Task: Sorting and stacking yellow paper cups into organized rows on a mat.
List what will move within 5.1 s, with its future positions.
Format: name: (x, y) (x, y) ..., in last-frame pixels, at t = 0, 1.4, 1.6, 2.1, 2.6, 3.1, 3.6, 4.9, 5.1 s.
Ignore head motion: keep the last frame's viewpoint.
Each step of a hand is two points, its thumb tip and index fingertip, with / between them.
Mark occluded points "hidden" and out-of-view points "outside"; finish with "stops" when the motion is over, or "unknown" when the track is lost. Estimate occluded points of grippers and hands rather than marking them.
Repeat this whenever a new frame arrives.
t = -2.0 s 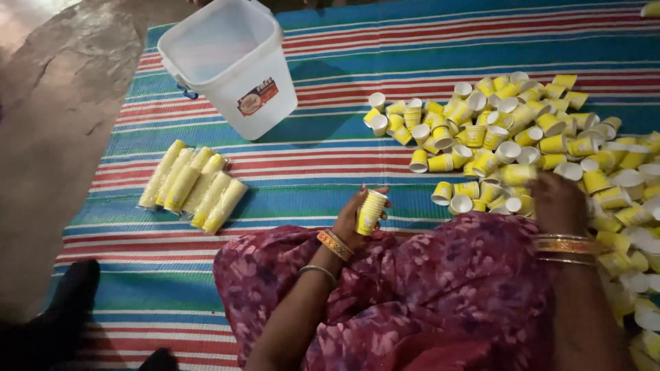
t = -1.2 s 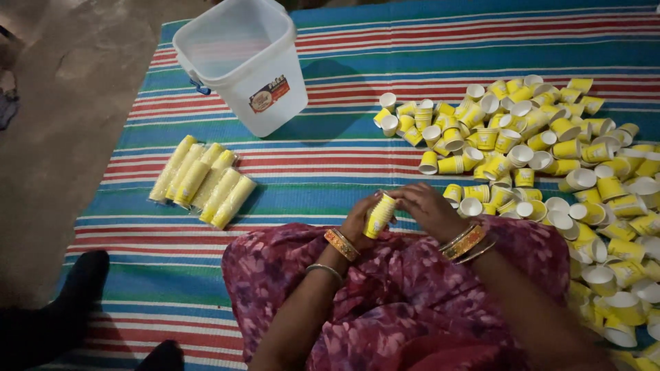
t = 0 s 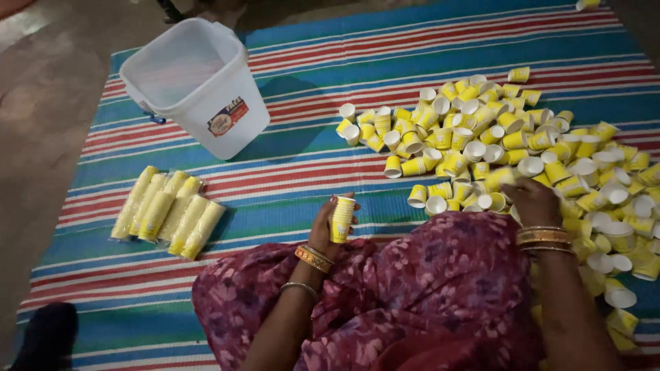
right hand: (500, 187)/(510, 187) (360, 208)/(356, 179) (350, 225)/(354, 184) (380, 208)/(385, 181) (515, 189)/(520, 191) (507, 202)/(511, 200) (505, 192)/(511, 188) (364, 199)/(363, 194) (366, 185)/(364, 186)

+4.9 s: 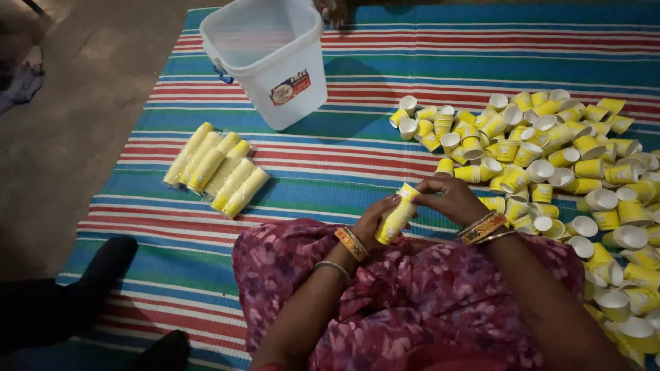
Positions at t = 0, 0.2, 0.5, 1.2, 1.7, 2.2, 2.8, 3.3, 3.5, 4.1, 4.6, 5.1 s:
stack of yellow paper cups: (395, 218) (394, 219) (395, 216) (391, 212) (383, 210) (383, 210) (383, 209) (383, 209) (386, 210) (401, 232) (401, 227) (394, 215)
yellow paper cup: hidden hidden hidden hidden hidden hidden hidden (477, 223) (472, 220) (424, 203) (413, 207) hidden
left hand: (396, 197)/(410, 199) (393, 196)/(409, 199) (393, 195)/(409, 197) (381, 188)/(403, 190) (372, 184)/(396, 188) (370, 185)/(396, 188) (370, 184)/(396, 185) (371, 184)/(397, 184) (375, 185)/(399, 187) (406, 208)/(415, 218) (405, 206)/(417, 212) (386, 194)/(403, 196)
right hand: (416, 198)/(416, 193) (421, 184)/(417, 185) (414, 186)/(413, 186) (401, 210)/(407, 173) (514, 179)/(509, 173) (569, 204)/(569, 198) (485, 219)/(491, 218) (476, 219)/(481, 213) (477, 218)/(484, 219) (435, 206)/(432, 208) (425, 211)/(418, 208) (407, 210)/(414, 175)

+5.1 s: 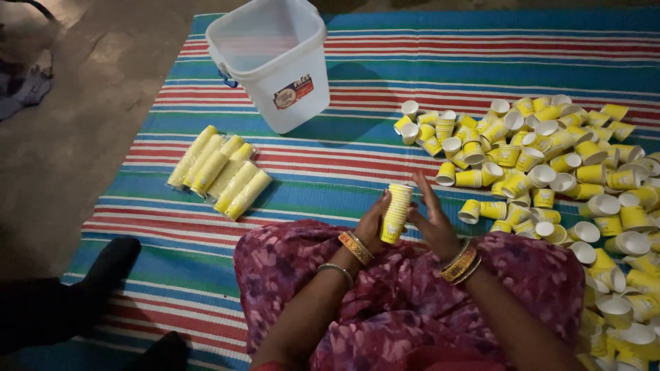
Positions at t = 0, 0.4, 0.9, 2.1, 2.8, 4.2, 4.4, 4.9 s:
stack of yellow paper cups: (395, 213) (393, 201) (400, 200) (386, 202) (377, 201) stops
left hand: (388, 193)/(404, 195) (387, 192)/(394, 181) (381, 189)/(385, 173) (365, 184)/(388, 183) (362, 181)/(382, 181) stops
right hand: (408, 209)/(415, 174) (395, 218)/(416, 185) (403, 223)/(407, 196) (390, 229)/(396, 197) (470, 198)/(471, 186) (581, 201)/(577, 191) (581, 202)/(580, 199) (566, 190)/(592, 183)

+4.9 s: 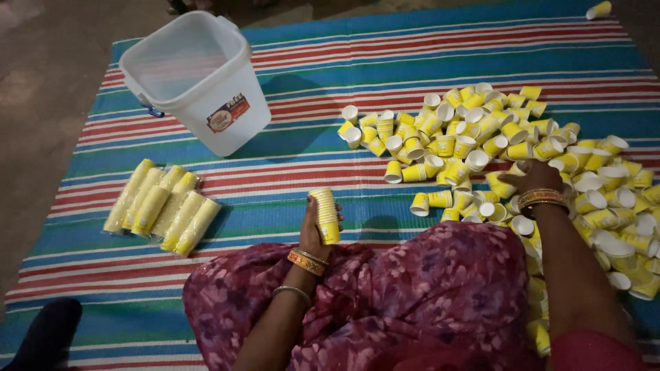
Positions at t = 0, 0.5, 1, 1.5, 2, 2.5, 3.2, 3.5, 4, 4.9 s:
stack of yellow paper cups: (326, 215) (333, 220) (349, 229) (350, 225) (352, 228) (350, 226) (352, 221) stops
yellow paper cup: (501, 184) (447, 165) (363, 189) (366, 175) (358, 198) hidden hidden hidden hidden hidden
yellow paper cup: (518, 171) (454, 173) (376, 176) (384, 162) (362, 188) (362, 176) (355, 191) hidden hidden hidden
left hand: (311, 199)/(329, 196) (317, 202)/(337, 200) (344, 207)/(359, 207) (340, 207)/(358, 206) (337, 204)/(365, 209) (336, 204)/(360, 205) (339, 205)/(361, 201) (336, 203)/(352, 196) (332, 201)/(341, 186) (318, 193)/(367, 182)
right hand: (502, 177)/(522, 167) (454, 167)/(453, 168) (375, 187)/(376, 182) (381, 171)/(380, 165) (365, 194)/(368, 193) (369, 171)/(366, 178) (363, 187)/(355, 181) (359, 193)/(355, 168) (353, 222)/(366, 186) (352, 252)/(348, 244)

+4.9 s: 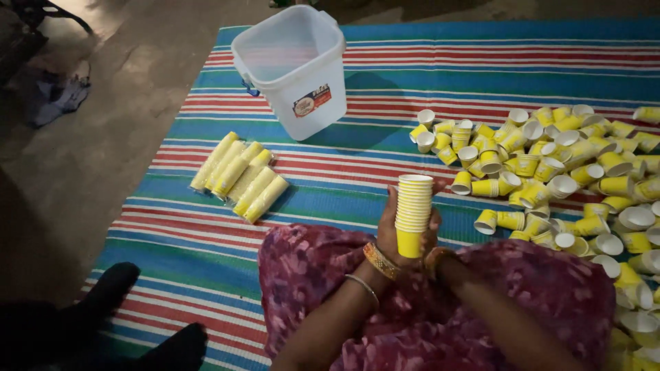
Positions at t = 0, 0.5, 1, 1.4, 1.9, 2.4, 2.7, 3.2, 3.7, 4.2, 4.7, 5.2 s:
stack of yellow paper cups: (412, 215) (393, 217) (391, 215) (402, 218) (410, 226) (410, 222) (409, 219) (407, 213) (409, 204) (412, 211) (412, 213) (398, 203)
yellow paper cup: hidden hidden (597, 210) (588, 199) (431, 181) (420, 187) (417, 188) hidden hidden hidden hidden hidden
left hand: (385, 185)/(439, 183) (376, 193)/(413, 191) (372, 190)/(406, 187) (383, 193)/(412, 196) (400, 200)/(427, 207) (397, 194)/(423, 199) (396, 195)/(421, 199) (395, 194)/(415, 194) (397, 197)/(395, 176) (385, 189)/(390, 172) (390, 195)/(391, 170) (401, 198)/(385, 176)
right hand: (401, 252)/(398, 243) (391, 259)/(395, 254) (593, 208)/(597, 212) (580, 204)/(589, 204) (441, 187)/(436, 163) (430, 192)/(417, 175) (426, 194)/(416, 173) (417, 208)/(433, 175) (404, 219)/(427, 185) (418, 220)/(419, 192) (413, 225)/(424, 194) (413, 232)/(418, 194)

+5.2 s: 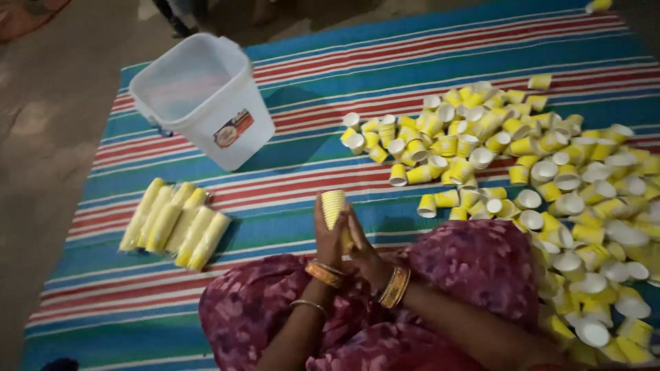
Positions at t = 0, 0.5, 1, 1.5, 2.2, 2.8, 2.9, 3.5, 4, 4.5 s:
stack of yellow paper cups: (336, 216) (331, 220) (330, 221) (331, 220) (350, 226) (350, 223) (349, 224) (336, 221) stops
yellow paper cup: hidden hidden hidden hidden (407, 157) (354, 179) (349, 185) hidden hidden hidden
left hand: (337, 211)/(321, 192) (323, 209)/(332, 195) (320, 211)/(329, 196) (321, 209)/(330, 196) (337, 211)/(359, 200) (336, 208)/(356, 196) (335, 209)/(354, 198) (319, 212)/(332, 194) (330, 211)/(337, 191) (321, 209)/(341, 196)
right hand: (353, 241)/(353, 203) (445, 165)/(445, 159) (567, 184)/(569, 189) (578, 202)/(592, 198) (420, 150)/(417, 152) (357, 184)/(348, 167) (355, 187)/(344, 172) (345, 236)/(358, 186) (338, 247)/(351, 196) (347, 254)/(357, 198)

